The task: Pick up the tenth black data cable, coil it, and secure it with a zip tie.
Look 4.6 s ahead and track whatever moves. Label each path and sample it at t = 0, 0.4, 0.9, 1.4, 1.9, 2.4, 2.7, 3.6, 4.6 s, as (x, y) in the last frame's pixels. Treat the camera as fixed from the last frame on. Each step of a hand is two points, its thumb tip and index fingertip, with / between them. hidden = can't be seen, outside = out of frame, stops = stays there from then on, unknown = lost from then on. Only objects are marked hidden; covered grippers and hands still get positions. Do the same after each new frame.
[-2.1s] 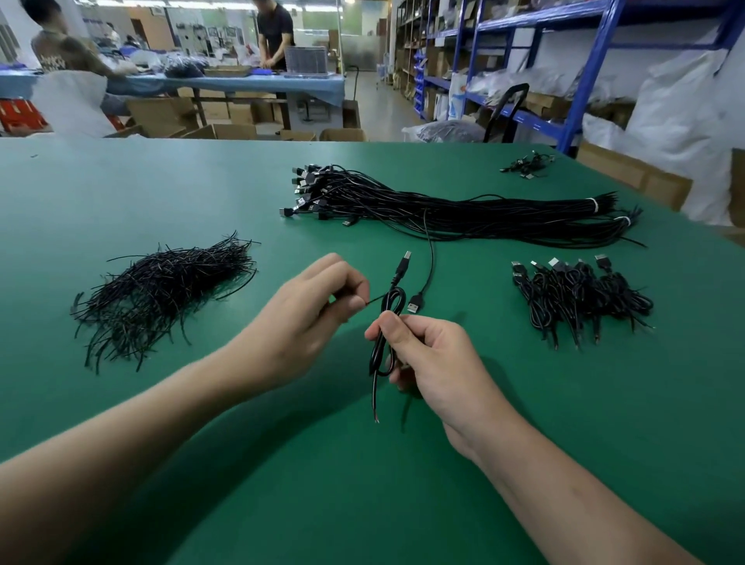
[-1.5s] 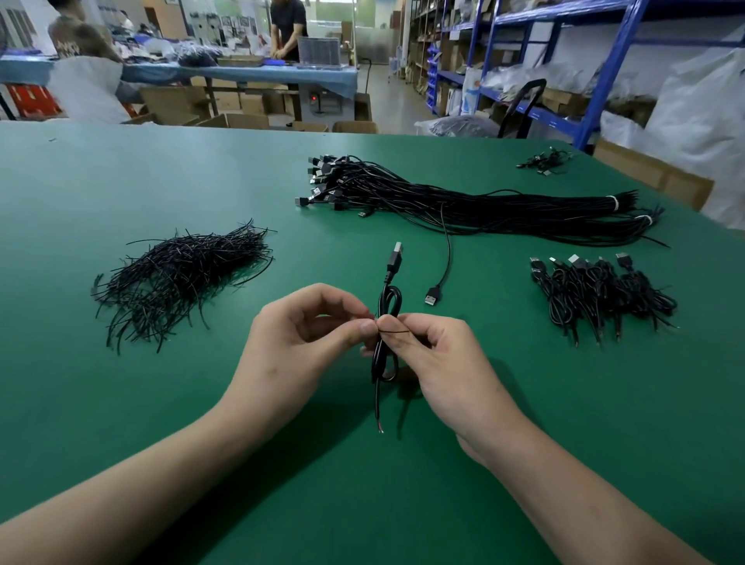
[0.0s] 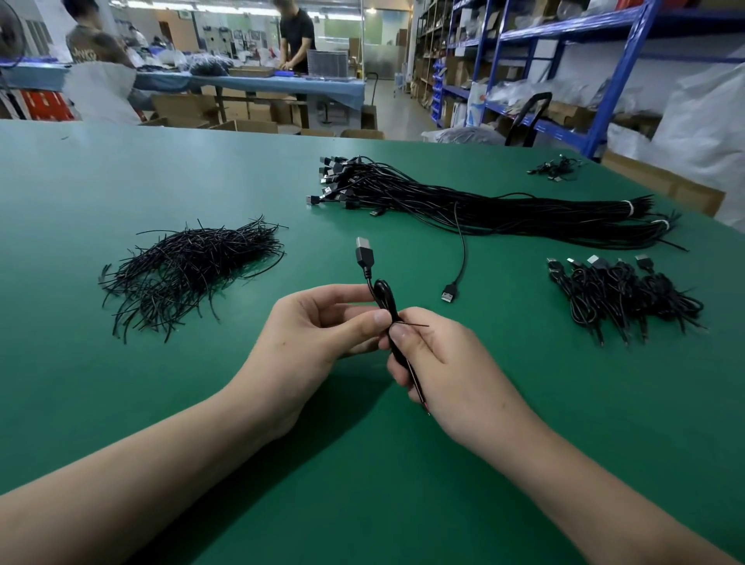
black USB data cable: (395, 324) (392, 305) (395, 302) (382, 307) (384, 301) (374, 314) (384, 321) (388, 327) (390, 300)
black twist tie: (407, 324) (405, 322) (403, 314) (405, 317) (406, 304) (390, 301) (395, 320) (397, 317) hidden
left hand: (385, 320)/(383, 298) (385, 308)/(390, 313) (392, 316)/(406, 307) (388, 326)/(399, 314) (390, 319)/(398, 308) (387, 311)/(387, 315) (390, 328)/(394, 334) (402, 315)/(375, 288) (396, 308)/(400, 322)
right hand: (395, 324)/(387, 355) (396, 318)/(385, 342) (400, 314)/(398, 347) (393, 329)/(370, 328) (381, 325)/(356, 342) (393, 313)/(396, 331) (400, 293)/(404, 350) (402, 306)/(416, 343) (408, 286)/(416, 342)

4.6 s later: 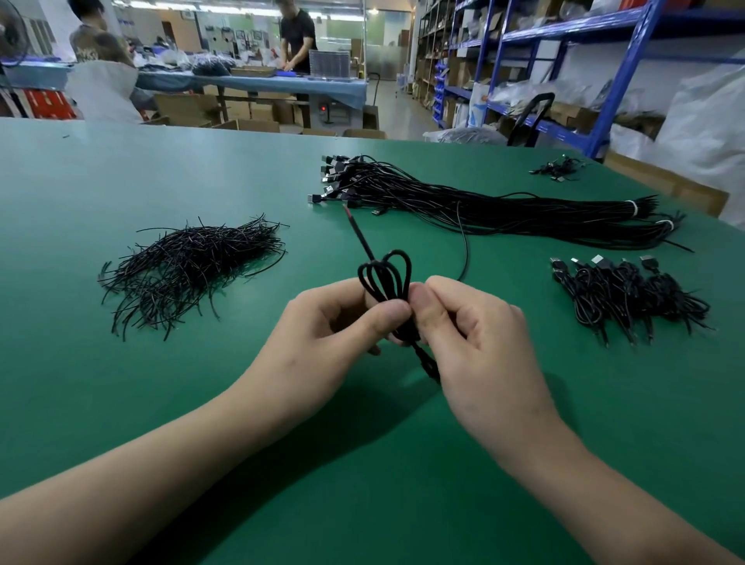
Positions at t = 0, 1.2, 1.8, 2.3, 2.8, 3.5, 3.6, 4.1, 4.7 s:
black USB data cable: (393, 298) (401, 322) (389, 322) (407, 324) (392, 307) (401, 308) (399, 311) (395, 321) (385, 326)
left hand: (400, 306)/(404, 321) (397, 306)/(387, 345) (392, 298)/(386, 345) (401, 321)/(401, 291) (389, 308)/(383, 334) (388, 316)/(397, 277) (390, 318)/(393, 287) (385, 309)/(388, 331) (389, 305)/(381, 340)
right hand: (412, 283)/(420, 340) (405, 284)/(419, 355) (410, 289)/(423, 343) (417, 310)/(421, 337) (404, 311)/(431, 349) (418, 305)/(434, 344) (415, 308)/(431, 346) (406, 308)/(431, 348) (402, 315)/(434, 342)

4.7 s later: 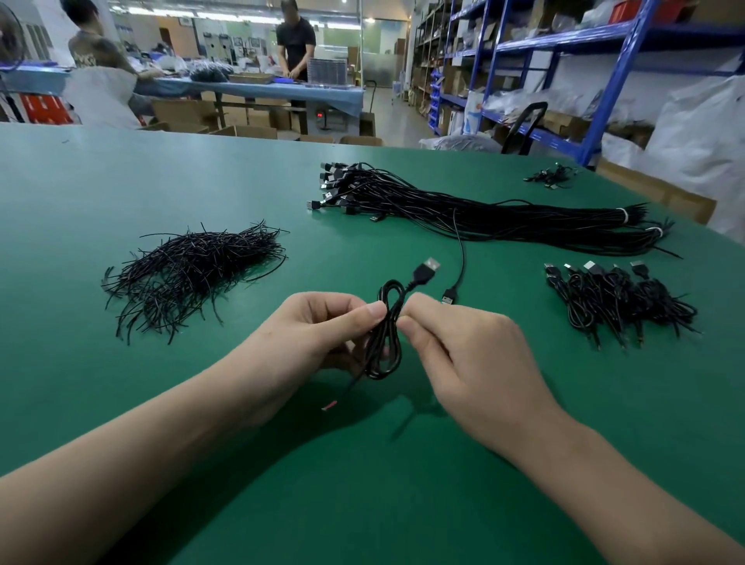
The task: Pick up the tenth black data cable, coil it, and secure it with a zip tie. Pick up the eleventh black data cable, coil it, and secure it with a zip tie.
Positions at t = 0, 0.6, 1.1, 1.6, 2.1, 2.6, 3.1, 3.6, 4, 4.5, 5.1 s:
black USB data cable: (385, 330) (504, 286) hidden hidden hidden hidden hidden hidden hidden hidden hidden
black USB data cable: (462, 250) (462, 250) (466, 242) (440, 229) (447, 258) (402, 257) (391, 256) (414, 254) (416, 252) (412, 293) (436, 255)
left hand: (388, 309)/(381, 343) (389, 302)/(393, 319) (461, 277)/(440, 280) (411, 243)/(419, 258) (419, 295)/(412, 310) (425, 320)/(410, 328) (431, 322)/(408, 328) (416, 269)/(439, 252) (438, 289)/(397, 316) (406, 261)/(415, 292) (435, 335)/(436, 341)
right hand: (401, 319)/(432, 345) (492, 271)/(510, 290) (575, 257)/(602, 247) (473, 258)/(478, 260) (462, 229)/(435, 239) (372, 210)/(353, 238) (396, 260)/(380, 272) (410, 293)/(417, 314) (418, 324)/(456, 367) (422, 318)/(456, 373) (457, 221)/(433, 256)

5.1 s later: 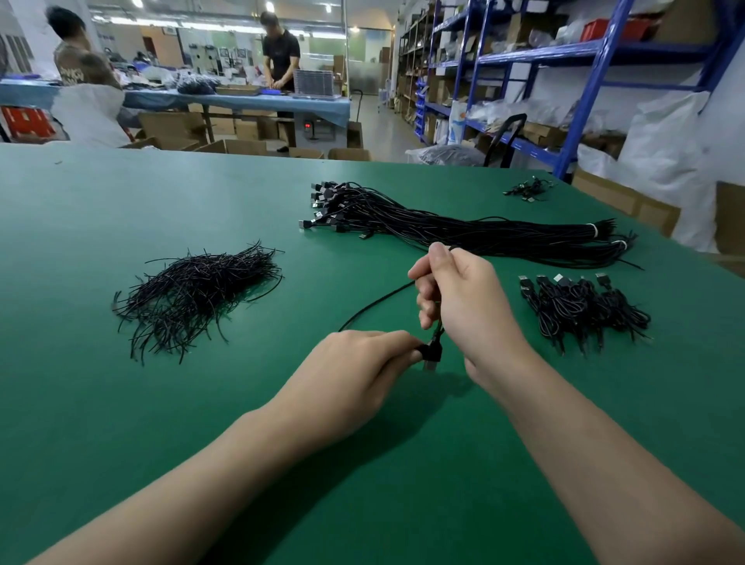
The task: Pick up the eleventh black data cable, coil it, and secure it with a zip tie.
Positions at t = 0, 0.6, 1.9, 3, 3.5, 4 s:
black USB data cable: (417, 283) (389, 344) (405, 338) (408, 327) (416, 376) (400, 365)
left hand: (418, 351)/(420, 355) (387, 310)/(367, 329) (388, 305)/(389, 313) (387, 333)/(373, 337) (401, 356)/(392, 355) (383, 338)/(378, 347)
right hand: (435, 250)/(415, 282) (383, 310)/(370, 381) (399, 343)/(403, 380) (388, 334)/(405, 369) (399, 366)/(402, 400) (394, 342)/(396, 358)

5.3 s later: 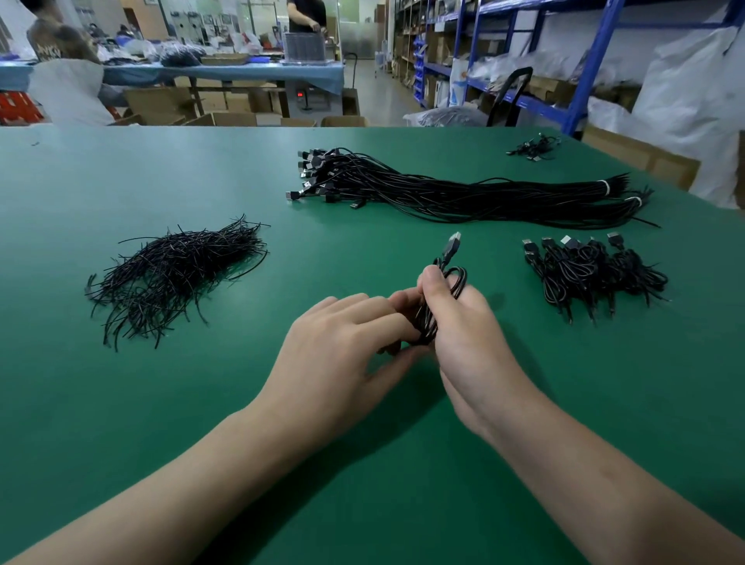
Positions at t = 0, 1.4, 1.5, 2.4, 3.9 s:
black USB data cable: (433, 306) (397, 304) (398, 306) (389, 306) (385, 302)
left hand: (420, 344)/(413, 340) (407, 295)/(409, 272) (412, 295)/(414, 272) (401, 296)/(414, 295) (393, 299)/(395, 306)
right hand: (428, 265)/(400, 302) (401, 322)/(391, 318) (400, 321)/(392, 317) (394, 322)/(393, 330) (401, 335)/(408, 357)

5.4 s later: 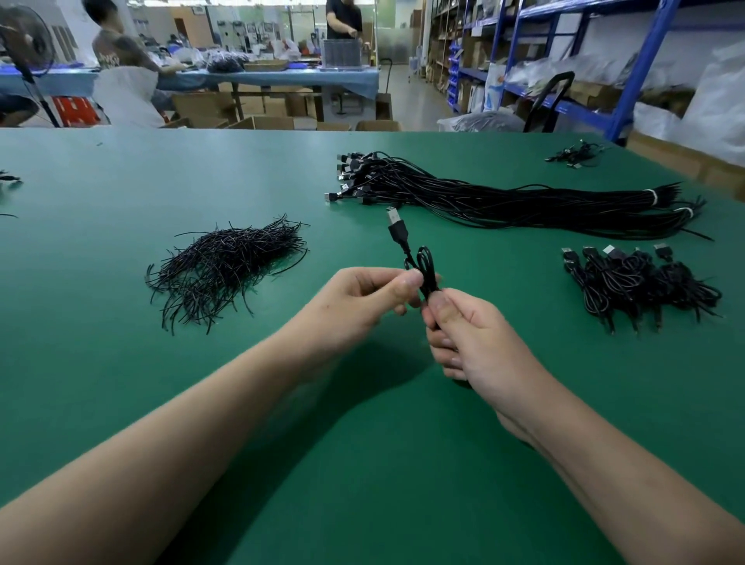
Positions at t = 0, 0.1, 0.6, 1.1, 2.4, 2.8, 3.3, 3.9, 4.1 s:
black USB data cable: (427, 285) (440, 280) (433, 286) (435, 280) (432, 284) (449, 278) (475, 274) (474, 277) (468, 272)
black twist tie: hidden hidden hidden (403, 307) (408, 343) (428, 329) (437, 325) (447, 315) (451, 315)
left hand: (417, 273)/(433, 292) (380, 253)/(386, 269) (288, 254)/(278, 257) (406, 278)/(412, 292) (413, 298)/(428, 301) (430, 345)/(419, 336) (425, 323)/(425, 323) (435, 319)/(435, 316) (439, 321)/(443, 316)
right hand: (430, 293)/(432, 329) (443, 292)/(441, 325) (438, 296)/(440, 331) (438, 290)/(440, 327) (437, 293)/(434, 330) (452, 286)/(448, 323) (477, 282)/(470, 314) (473, 281)/(459, 306) (469, 278)/(452, 307)

